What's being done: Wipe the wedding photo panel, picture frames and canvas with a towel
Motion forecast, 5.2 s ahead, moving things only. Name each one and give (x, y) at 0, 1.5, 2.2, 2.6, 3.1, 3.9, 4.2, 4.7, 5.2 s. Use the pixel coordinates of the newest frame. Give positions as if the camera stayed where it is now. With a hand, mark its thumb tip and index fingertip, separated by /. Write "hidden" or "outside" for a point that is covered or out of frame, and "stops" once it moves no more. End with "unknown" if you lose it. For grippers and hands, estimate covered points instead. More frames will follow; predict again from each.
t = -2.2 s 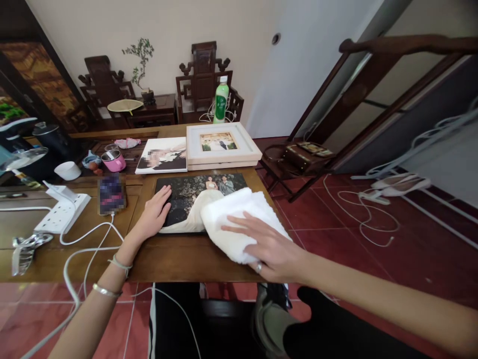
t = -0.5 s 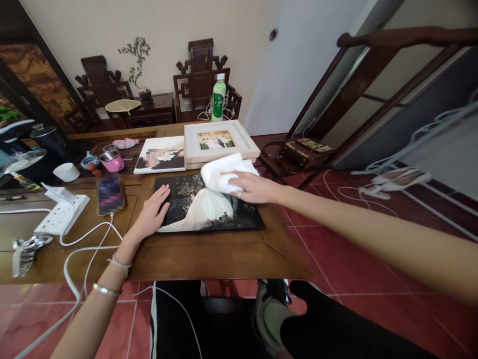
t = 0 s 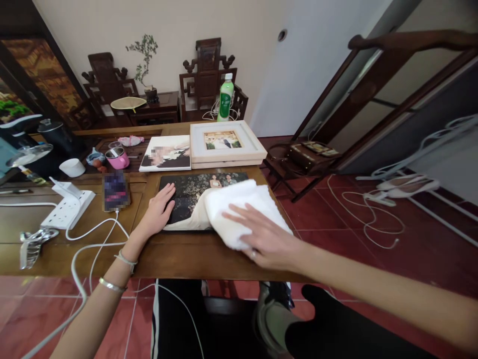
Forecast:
white towel: (243, 211) (220, 223) (214, 191) (217, 236) (201, 171) (210, 228) (208, 179) (200, 221) (212, 182)
left hand: (174, 201)/(179, 188) (174, 201)/(179, 189) (172, 201)/(178, 188) (172, 201)/(178, 189) (172, 201)/(178, 189) (172, 201)/(178, 189) (172, 199)/(177, 185) (164, 194)/(169, 180) (175, 201)/(180, 191)
right hand: (243, 247)/(235, 247) (220, 255)/(207, 252) (208, 217)/(197, 211) (210, 277)/(199, 268) (196, 188)/(188, 185) (198, 265)/(185, 255) (196, 201)/(186, 194) (202, 259)/(185, 257) (203, 199)/(196, 197)

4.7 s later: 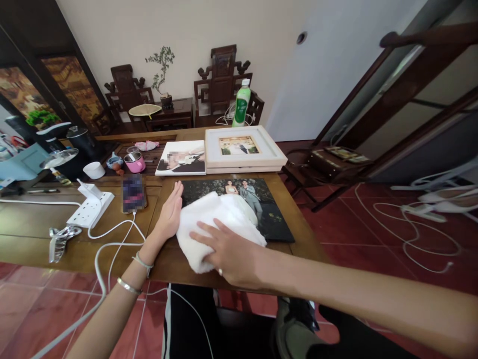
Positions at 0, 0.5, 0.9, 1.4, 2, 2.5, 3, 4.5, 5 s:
white towel: (217, 227) (230, 187) (196, 176) (252, 179) (264, 225) (252, 181) (259, 195) (272, 237) (253, 198)
left hand: (181, 197)/(185, 184) (191, 205)/(195, 195) (194, 207)/(197, 197) (196, 210)/(194, 195) (199, 210)/(195, 194) (192, 205)/(195, 192) stops
right hand: (219, 266)/(200, 263) (220, 204)/(212, 202) (185, 188)/(182, 188) (250, 187)/(245, 190) (267, 260)/(259, 262) (256, 201)/(249, 202) (258, 220)/(251, 221) (274, 275)/(264, 276) (259, 222)/(250, 222)

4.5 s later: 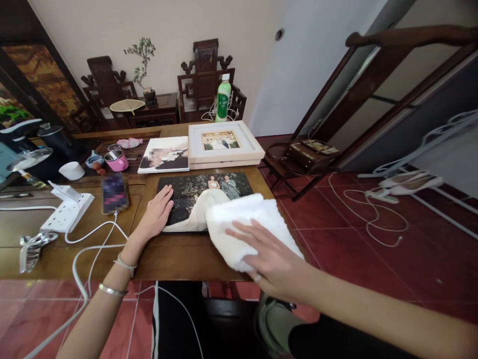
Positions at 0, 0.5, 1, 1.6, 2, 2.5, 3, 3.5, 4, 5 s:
white towel: (249, 228) (232, 192) (227, 177) (221, 211) (211, 172) (215, 206) (207, 202) (200, 172) (215, 233) (202, 188)
right hand: (251, 264)/(243, 265) (238, 215)/(230, 215) (224, 196)/(218, 194) (215, 243)/(203, 235) (205, 189)/(199, 185) (211, 240)/(197, 233) (201, 229)/(189, 224) (191, 191)/(184, 187) (203, 274)/(190, 262) (193, 213)/(182, 206)

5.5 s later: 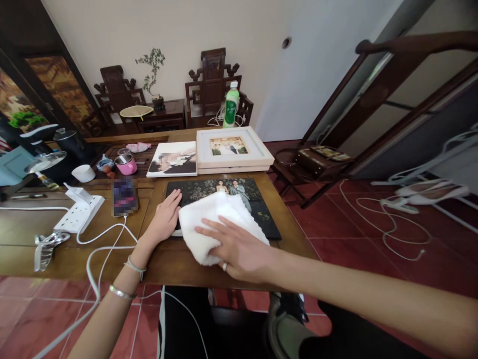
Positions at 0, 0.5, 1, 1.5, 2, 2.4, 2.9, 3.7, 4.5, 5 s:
white towel: (220, 224) (230, 188) (211, 227) (222, 201) (184, 178) (227, 181) (248, 176) (250, 217) (245, 181) (259, 242)
right hand: (223, 262)/(206, 257) (213, 203)/(206, 196) (216, 265)/(202, 261) (224, 223)/(216, 222) (171, 188)/(170, 188) (216, 184)/(215, 188) (242, 189)/(240, 191) (253, 251)/(246, 251) (245, 200)/(242, 202) (262, 279)/(254, 281)

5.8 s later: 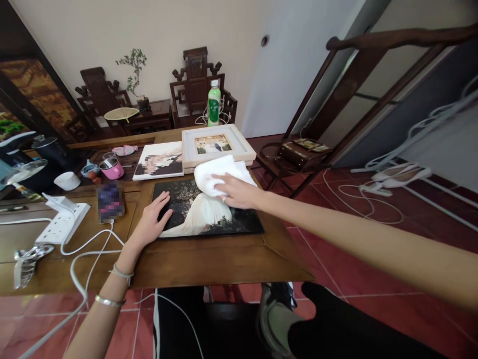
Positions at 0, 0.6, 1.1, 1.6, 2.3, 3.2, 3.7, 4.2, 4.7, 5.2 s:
white towel: (223, 177) (231, 233) (213, 175) (221, 214) (204, 179) (211, 231) (197, 189) (196, 194) (206, 229) (199, 184)
left hand: (172, 210)/(173, 196) (172, 211)/(174, 197) (172, 211)/(173, 197) (167, 207)/(169, 195) (165, 209)/(170, 195) (165, 208)/(170, 196) (165, 209)/(170, 195) (166, 209)/(171, 195) (166, 209)/(170, 196) (163, 205)/(165, 188)
right hand: (221, 196)/(215, 197) (229, 270)/(220, 267) (208, 191)/(203, 191) (217, 250)/(206, 246) (196, 199)/(191, 196) (202, 270)/(191, 263) (187, 209)/(180, 205) (187, 220)/(176, 213) (199, 267)/(187, 259) (188, 203)/(179, 197)

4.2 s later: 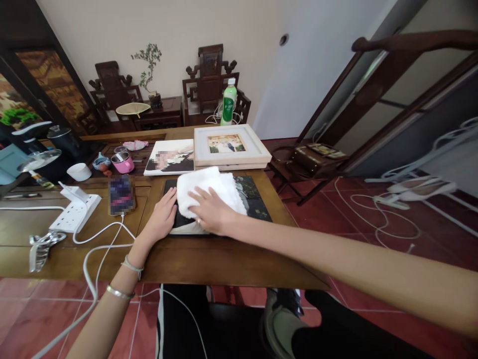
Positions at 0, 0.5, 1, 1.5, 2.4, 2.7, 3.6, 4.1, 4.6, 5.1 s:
white towel: (208, 192) (217, 229) (211, 183) (213, 232) (180, 180) (215, 180) (246, 192) (246, 228) (236, 174) (253, 201)
right hand: (198, 218)/(187, 210) (210, 266)/(197, 257) (199, 201)/(190, 194) (224, 270)/(211, 270) (166, 188)/(164, 186) (207, 187)/(203, 188) (246, 216)/(239, 217) (252, 262)/(243, 265) (236, 190)/(234, 190) (255, 228)/(253, 232)

